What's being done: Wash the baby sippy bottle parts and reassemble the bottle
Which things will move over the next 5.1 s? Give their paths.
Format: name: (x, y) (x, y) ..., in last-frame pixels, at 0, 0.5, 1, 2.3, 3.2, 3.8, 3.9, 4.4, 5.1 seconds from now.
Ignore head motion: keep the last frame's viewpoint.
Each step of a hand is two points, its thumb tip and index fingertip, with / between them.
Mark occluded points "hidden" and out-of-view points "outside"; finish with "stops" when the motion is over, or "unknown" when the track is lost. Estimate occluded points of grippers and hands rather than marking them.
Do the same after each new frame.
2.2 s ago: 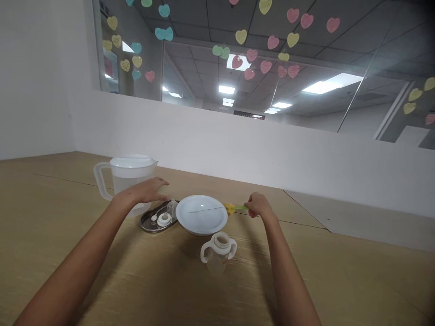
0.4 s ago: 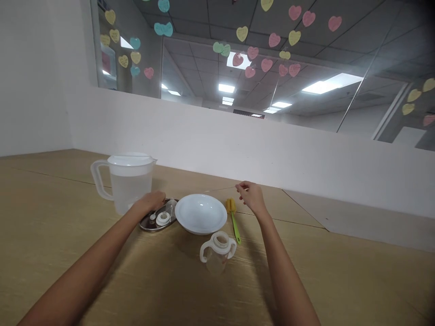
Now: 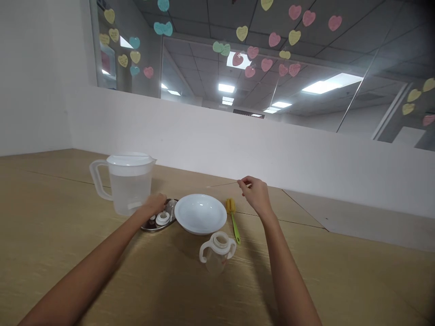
thin wire straw brush: (226, 185) (227, 181) (226, 181) (231, 174) (220, 177) (218, 179) (218, 180) stops
clear silicone spout with weighted straw: (155, 215) (160, 200) (175, 186) (189, 184) (192, 180) (193, 181) (194, 181) (196, 186) (200, 190)
left hand: (164, 206)/(164, 208) (161, 200)/(158, 200) (176, 183)/(181, 188) (193, 181)/(195, 189) (194, 179)/(195, 187) (196, 181)/(198, 188) (196, 181)/(198, 189) (199, 185)/(200, 194) (200, 189)/(198, 201)
right hand: (240, 181)/(239, 186) (242, 177)/(242, 184) (251, 174)/(248, 178) (255, 167)/(252, 173) (239, 173)/(238, 180) (236, 174)/(234, 182) (234, 175)/(233, 183) (230, 176)/(228, 184) (209, 183)/(210, 191)

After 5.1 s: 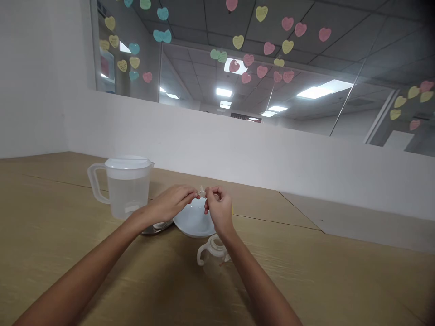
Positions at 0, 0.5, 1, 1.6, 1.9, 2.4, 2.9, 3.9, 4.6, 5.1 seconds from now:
thin wire straw brush: (215, 186) (217, 185) (309, 175) (225, 194) (231, 190) (237, 186) (240, 184) (236, 186) (220, 200) (206, 213)
clear silicone spout with weighted straw: (198, 193) (200, 193) (163, 165) (189, 188) (201, 206) (204, 212) (201, 215) (204, 218) (196, 187) (197, 185)
left hand: (198, 192)/(196, 204) (198, 193)/(195, 205) (164, 168)/(164, 177) (190, 188)/(190, 192) (201, 206)/(201, 207) (201, 212)/(203, 214) (200, 215)/(201, 217) (201, 218)/(203, 220) (197, 192)/(198, 195) (200, 187)/(198, 189)
right hand: (207, 186)/(208, 194) (232, 175)/(232, 183) (331, 192)/(335, 192) (241, 183)/(241, 186) (250, 180)/(249, 184) (257, 178)/(257, 181) (260, 174)/(259, 178) (258, 174)/(257, 178) (238, 188)/(237, 191) (226, 206)/(225, 210)

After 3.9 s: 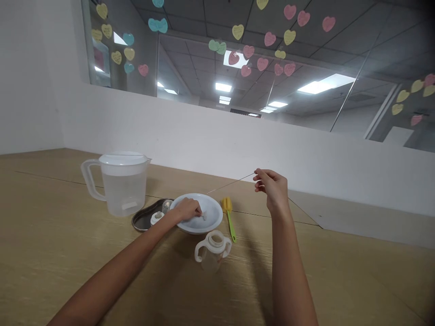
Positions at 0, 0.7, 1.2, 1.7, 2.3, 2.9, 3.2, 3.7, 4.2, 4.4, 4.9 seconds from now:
thin wire straw brush: (233, 182) (217, 196) (204, 209) stops
clear silicone spout with weighted straw: (202, 215) (193, 184) (193, 181) (215, 192) (225, 206) (223, 214) (223, 215) (221, 222) (217, 242) (215, 243) (217, 240)
left hand: (199, 215)/(200, 216) (194, 188)/(195, 191) (197, 184)/(195, 186) (216, 196)/(215, 199) (224, 212)/(217, 218) (227, 212)/(219, 218) (226, 211)/(221, 217) (222, 223)/(219, 224) (189, 201)/(188, 201) (175, 206)/(173, 205) (158, 215)/(158, 212)
right hand: (257, 170)/(256, 174) (236, 184)/(235, 187) (224, 203)/(223, 207) (217, 180)/(217, 174) (217, 205)/(221, 208) (217, 203)/(223, 208) (217, 203)/(223, 207) (214, 218)/(222, 217) (210, 243)/(215, 227) (207, 244)/(213, 225) (213, 229)/(218, 212)

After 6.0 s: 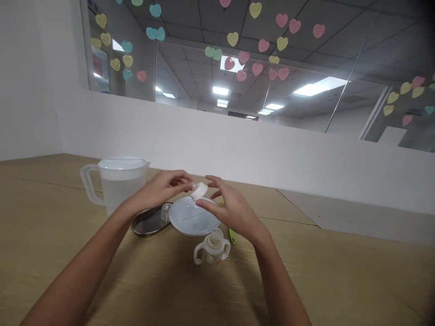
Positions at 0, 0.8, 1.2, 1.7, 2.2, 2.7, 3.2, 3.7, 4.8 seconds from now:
white screw collar ring: (199, 191) (211, 189) (211, 190) (211, 191) (210, 189) (210, 186) (225, 206) (223, 227) (219, 236)
left hand: (194, 185)/(195, 187) (211, 197)/(214, 177) (216, 198)/(215, 182) (214, 199)/(210, 181) (215, 197)/(211, 176) (213, 193)/(214, 175) (216, 197)/(217, 180) (211, 259)/(228, 229) (211, 256)/(219, 237)
right hand: (199, 202)/(204, 180) (211, 184)/(210, 182) (213, 181)/(214, 185) (217, 181)/(214, 184) (218, 181)/(215, 183) (217, 179)/(217, 179) (222, 195)/(228, 202) (222, 224)/(220, 224) (219, 232)/(223, 231)

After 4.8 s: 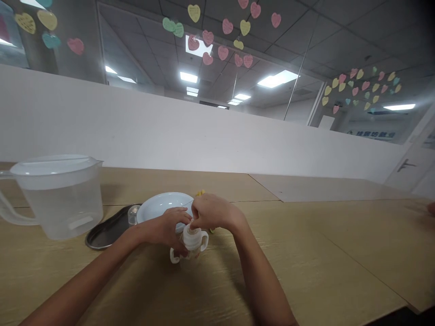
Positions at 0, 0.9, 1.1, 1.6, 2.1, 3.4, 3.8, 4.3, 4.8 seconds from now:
white screw collar ring: (192, 235) (193, 237) (192, 238) (191, 245) (190, 247) (171, 251) (173, 248) stops
clear dome bottle cap: (134, 215) (134, 215) (134, 215) (134, 215) (134, 215) hidden (126, 214) (169, 201) (175, 224)
clear sippy bottle with white handles: (190, 252) (191, 252) (191, 252) (191, 256) (190, 259) (172, 264) stops
right hand: (194, 230)/(199, 227) (191, 222)/(186, 219) (190, 232)/(188, 217) (186, 237)/(187, 231) (185, 247)/(187, 227) (164, 243)/(174, 225) (169, 232)/(180, 220) (173, 211)/(175, 195) (179, 236)/(175, 221)

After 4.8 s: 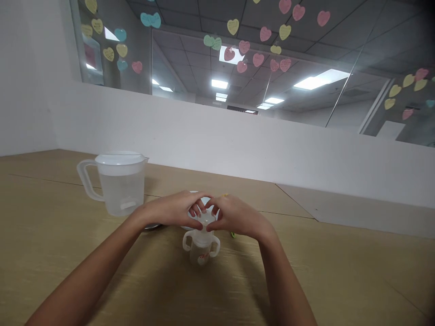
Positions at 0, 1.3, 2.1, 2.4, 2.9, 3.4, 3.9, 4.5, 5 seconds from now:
left hand: (203, 229)/(215, 201) (198, 238)/(206, 222) (176, 223)/(185, 199) (194, 248)/(210, 216) (195, 251)/(206, 232) (196, 250)/(206, 231) (196, 251)/(207, 232) (194, 250)/(203, 234) (194, 251)/(204, 235)
right hand: (207, 229)/(204, 215) (207, 237)/(206, 227) (224, 219)/(222, 202) (202, 234)/(205, 220) (203, 230)/(214, 229) (204, 230)/(212, 232) (203, 230)/(208, 229) (194, 238)/(205, 228) (198, 231)/(210, 235)

